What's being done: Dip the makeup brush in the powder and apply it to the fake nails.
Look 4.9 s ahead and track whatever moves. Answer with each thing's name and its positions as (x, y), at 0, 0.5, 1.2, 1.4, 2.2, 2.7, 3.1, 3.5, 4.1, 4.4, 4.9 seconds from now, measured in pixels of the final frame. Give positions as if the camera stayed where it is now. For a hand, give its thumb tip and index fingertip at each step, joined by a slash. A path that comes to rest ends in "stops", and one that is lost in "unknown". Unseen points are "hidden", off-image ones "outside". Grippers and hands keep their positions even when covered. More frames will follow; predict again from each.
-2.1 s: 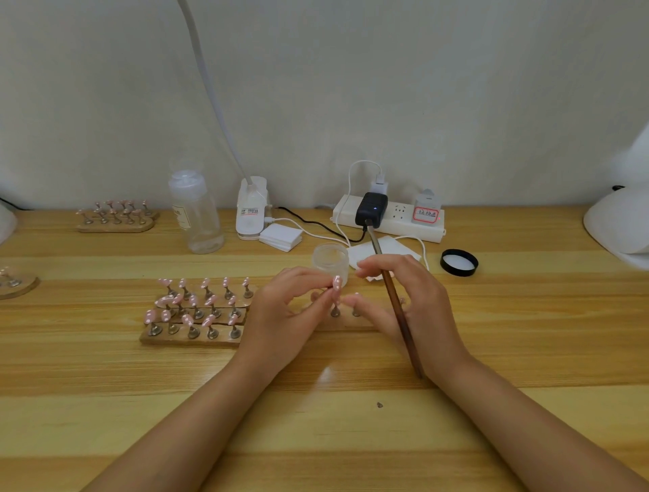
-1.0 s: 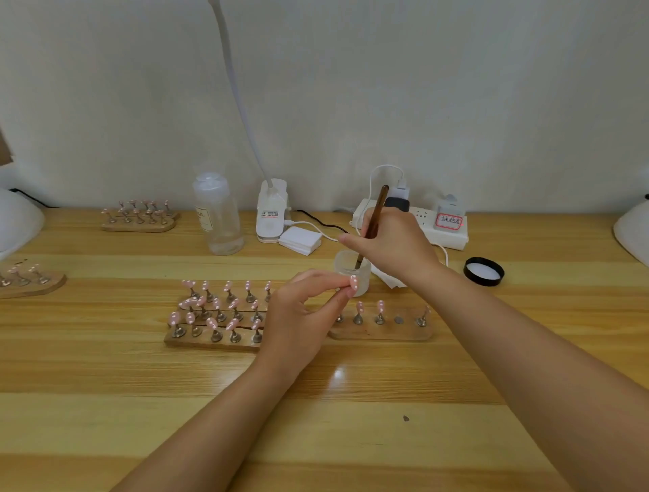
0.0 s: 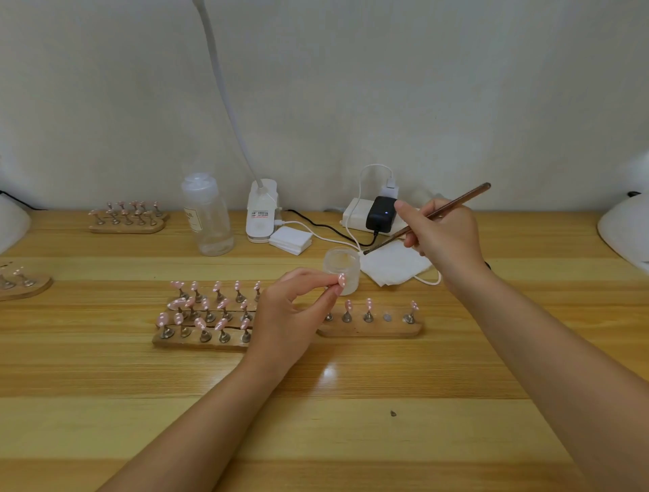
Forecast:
brown-handled makeup brush: (427, 218) (440, 285) (435, 290) (438, 292) (441, 293) (433, 296) (425, 295) (446, 295) (439, 292) (433, 290) (443, 289)
right hand: (396, 197)/(409, 219) (389, 239)/(377, 270) (403, 242)/(372, 276) (397, 242)/(376, 282) (407, 244)/(378, 290) (394, 247)/(368, 283) (386, 248)/(363, 276) (415, 246)/(379, 286) (403, 243)/(375, 288) (401, 245)/(372, 277) (408, 247)/(379, 283)

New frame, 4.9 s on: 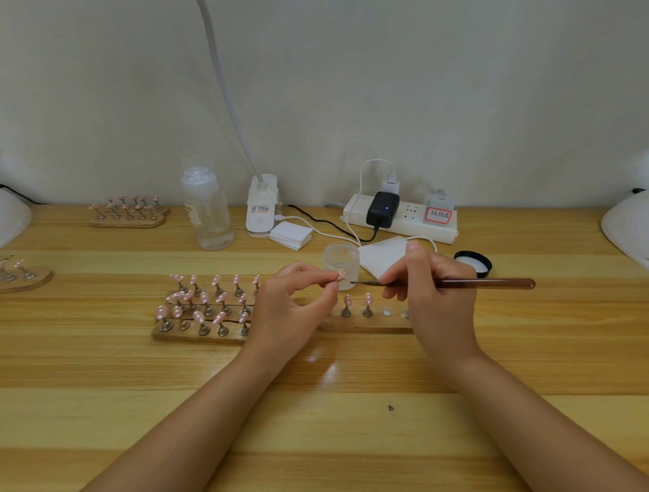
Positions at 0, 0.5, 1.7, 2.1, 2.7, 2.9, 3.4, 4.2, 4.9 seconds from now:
brown-handled makeup brush: (442, 283) (429, 285) (429, 284) (440, 287) (432, 292) (428, 297) stops
right hand: (407, 241)/(378, 276) (392, 240)/(365, 275) (398, 241)/(369, 271) (408, 244)/(378, 283) (410, 242)/(372, 273) (403, 247)/(365, 280) (401, 247)/(367, 279) (393, 246)/(362, 276) (394, 245)/(364, 280)

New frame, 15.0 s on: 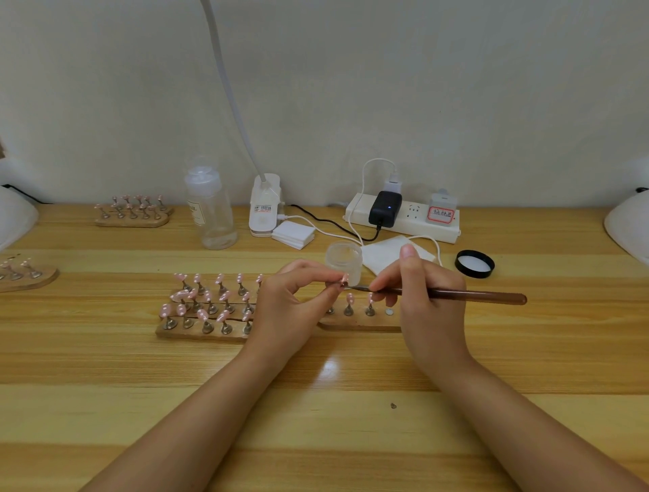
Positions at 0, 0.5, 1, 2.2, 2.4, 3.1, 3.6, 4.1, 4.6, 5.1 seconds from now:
brown-handled makeup brush: (434, 292) (459, 282) (393, 290) (435, 306) (434, 307) (454, 308) (454, 298) (416, 318) (437, 297) (385, 213)
pink fake nail on metal stand: (342, 280) (340, 274) (345, 279) (394, 303) stops
pink fake nail on metal stand: hidden (415, 307) (415, 307) (415, 307) (415, 307) (416, 306) (423, 285) (376, 294) (352, 278) (335, 270)
left hand: (342, 287)/(349, 269) (344, 284)/(345, 270) (347, 286)/(353, 272) (365, 317)/(363, 271) (363, 317)/(361, 271) (362, 317)/(359, 272) (363, 307)/(367, 272) (375, 308)/(376, 280) (352, 285)/(355, 266) (341, 277)/(346, 263)
right hand: (402, 247)/(366, 288) (445, 228)/(395, 268) (343, 289)/(354, 257) (386, 305)/(395, 285) (387, 305)/(395, 288) (408, 313)/(415, 295) (408, 289)/(419, 277) (364, 297)/(379, 290) (395, 264)/(386, 258) (348, 211)/(361, 227)

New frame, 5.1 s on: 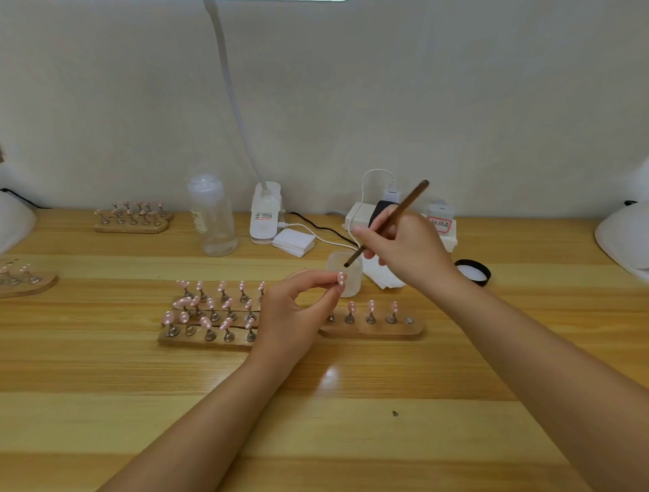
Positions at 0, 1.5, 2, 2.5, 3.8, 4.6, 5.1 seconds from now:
brown-handled makeup brush: (386, 223) (436, 238) (440, 280) (429, 291) (436, 287) (427, 290) (442, 288)
right hand: (350, 221)/(363, 237) (401, 222)/(407, 242) (386, 247)/(383, 267) (387, 251)/(370, 276) (401, 244)/(379, 275) (388, 250)/(372, 275) (405, 247)/(381, 279)

